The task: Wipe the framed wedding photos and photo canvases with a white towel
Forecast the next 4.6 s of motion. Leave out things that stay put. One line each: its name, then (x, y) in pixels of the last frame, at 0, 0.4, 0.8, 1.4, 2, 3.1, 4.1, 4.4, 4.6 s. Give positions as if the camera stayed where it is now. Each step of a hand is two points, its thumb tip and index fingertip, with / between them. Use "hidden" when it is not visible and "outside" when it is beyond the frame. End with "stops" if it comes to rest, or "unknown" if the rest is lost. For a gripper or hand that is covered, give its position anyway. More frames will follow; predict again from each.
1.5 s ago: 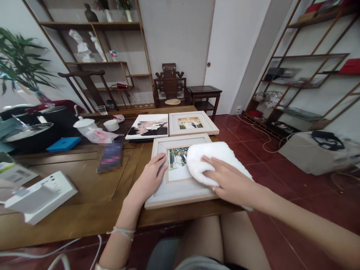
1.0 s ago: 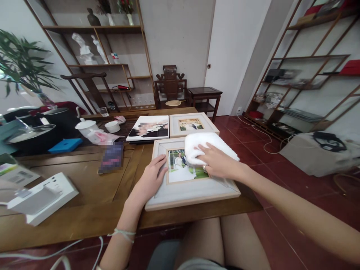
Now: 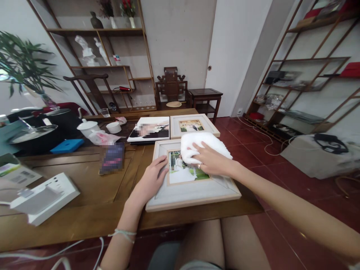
white towel: (202, 147) (208, 187) (201, 141) (199, 185) (190, 154) (185, 171) (211, 142) (175, 140) (178, 140)
left hand: (168, 168)/(171, 161) (168, 168)/(170, 161) (169, 168)/(171, 161) (167, 168)/(171, 161) (167, 167)/(171, 160) (164, 166)/(165, 153) (169, 168)/(171, 160) stops
right hand: (200, 165)/(189, 161) (209, 217)/(191, 205) (196, 154)/(188, 149) (202, 211)/(186, 205) (188, 173)/(176, 170) (178, 196)/(172, 197) (204, 154)/(194, 150) (173, 155)/(164, 152) (176, 154)/(166, 151)

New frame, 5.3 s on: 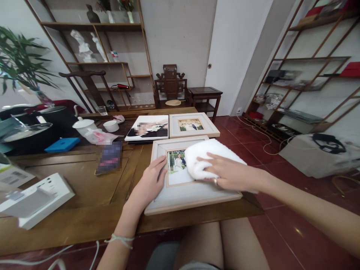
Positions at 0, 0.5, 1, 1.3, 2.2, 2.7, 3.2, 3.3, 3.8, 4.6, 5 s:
white towel: (210, 159) (206, 141) (214, 159) (218, 174) (206, 188) (201, 141) (204, 189) (199, 178) (193, 142) (197, 143) (194, 166)
right hand: (213, 176)/(199, 180) (210, 154)/(200, 152) (221, 179)/(210, 180) (230, 197)/(210, 191) (209, 222)/(190, 208) (198, 157)/(187, 151) (209, 219)/(201, 220) (199, 205)/(187, 199) (191, 160)/(179, 155) (192, 159)/(182, 153) (195, 187)/(185, 188)

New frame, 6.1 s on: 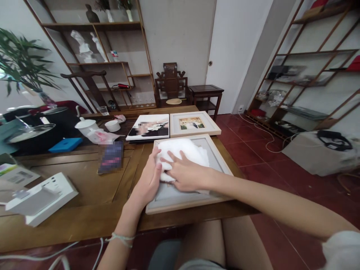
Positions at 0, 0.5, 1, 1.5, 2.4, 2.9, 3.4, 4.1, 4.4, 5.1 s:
white towel: (181, 156) (195, 176) (225, 160) (219, 145) (175, 142) (205, 138) (218, 173) (207, 141) (216, 160) (207, 141)
left hand: (160, 163)/(161, 150) (166, 164)/(168, 156) (169, 169)/(171, 160) (169, 168)/(171, 160) (170, 168)/(174, 162) (170, 169)/(171, 159) (169, 169)/(171, 160) unknown
right hand: (172, 182)/(167, 178) (195, 205)/(187, 200) (235, 181)/(217, 179) (221, 164)/(209, 160) (177, 157)/(165, 155) (205, 149)/(194, 150) (221, 189)/(210, 191) (208, 157)/(200, 153) (219, 180)/(212, 178) (206, 158)/(198, 152)

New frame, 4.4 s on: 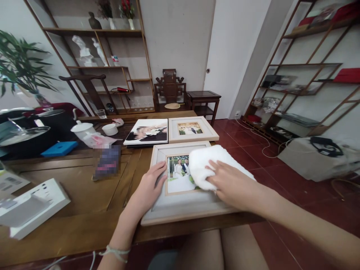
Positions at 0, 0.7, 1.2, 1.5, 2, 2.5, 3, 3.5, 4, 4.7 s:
white towel: (214, 167) (205, 147) (206, 185) (203, 149) (205, 194) (197, 146) (203, 210) (198, 151) (206, 190) (181, 153)
left hand: (166, 174)/(168, 166) (166, 175)/(168, 166) (166, 175)/(169, 166) (167, 176)/(170, 166) (167, 175)/(169, 166) (167, 175)/(169, 166) (167, 175)/(169, 166) (166, 176)/(168, 166) (164, 175)/(167, 165) (162, 171)/(160, 153)
right hand: (217, 188)/(211, 185) (204, 164)/(196, 158) (208, 213)/(194, 205) (196, 165)/(188, 159) (203, 227)/(192, 220) (189, 164)/(184, 156) (210, 243)/(194, 238) (192, 168)/(183, 161) (208, 221)/(195, 219) (173, 172)/(167, 167)

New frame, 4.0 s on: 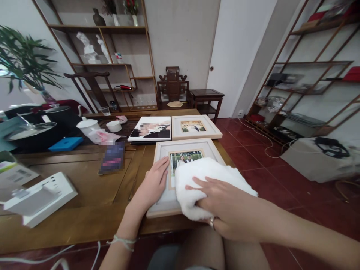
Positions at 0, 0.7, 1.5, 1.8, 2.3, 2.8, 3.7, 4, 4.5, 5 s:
white towel: (209, 186) (184, 150) (228, 174) (218, 150) (187, 142) (225, 180) (215, 172) (204, 183) (202, 142) (203, 195)
left hand: (167, 170)/(171, 161) (166, 166)/(164, 149) (171, 171)/(174, 163) stops
right hand: (211, 215)/(198, 213) (177, 168)/(171, 163) (239, 201)/(223, 201) (209, 163)/(202, 159) (188, 156)/(177, 157) (232, 207)/(216, 204) (202, 200)/(200, 194) (191, 215)/(188, 201) (188, 155)/(186, 151) (193, 233)/(185, 215)

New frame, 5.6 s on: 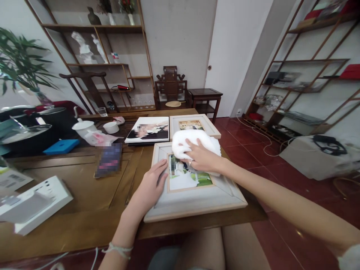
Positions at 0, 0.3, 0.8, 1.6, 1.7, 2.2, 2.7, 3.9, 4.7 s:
white towel: (195, 146) (196, 182) (197, 143) (197, 193) (197, 176) (181, 142) (186, 182) (209, 196) (179, 165)
left hand: (168, 172)/(171, 164) (166, 173)/(170, 164) (168, 173)/(170, 164) (165, 176)/(170, 164) (166, 174)/(171, 164) (165, 169)/(164, 155) (160, 169)/(158, 152) (169, 173)/(171, 165) (159, 168)/(150, 148)
right hand: (185, 162)/(179, 158) (194, 215)/(188, 204) (203, 163)/(193, 156) (215, 226)/(184, 211) (209, 205)/(186, 193) (182, 159)/(166, 155) (193, 208)/(176, 211) (226, 221)/(206, 219) (179, 189)/(169, 187)

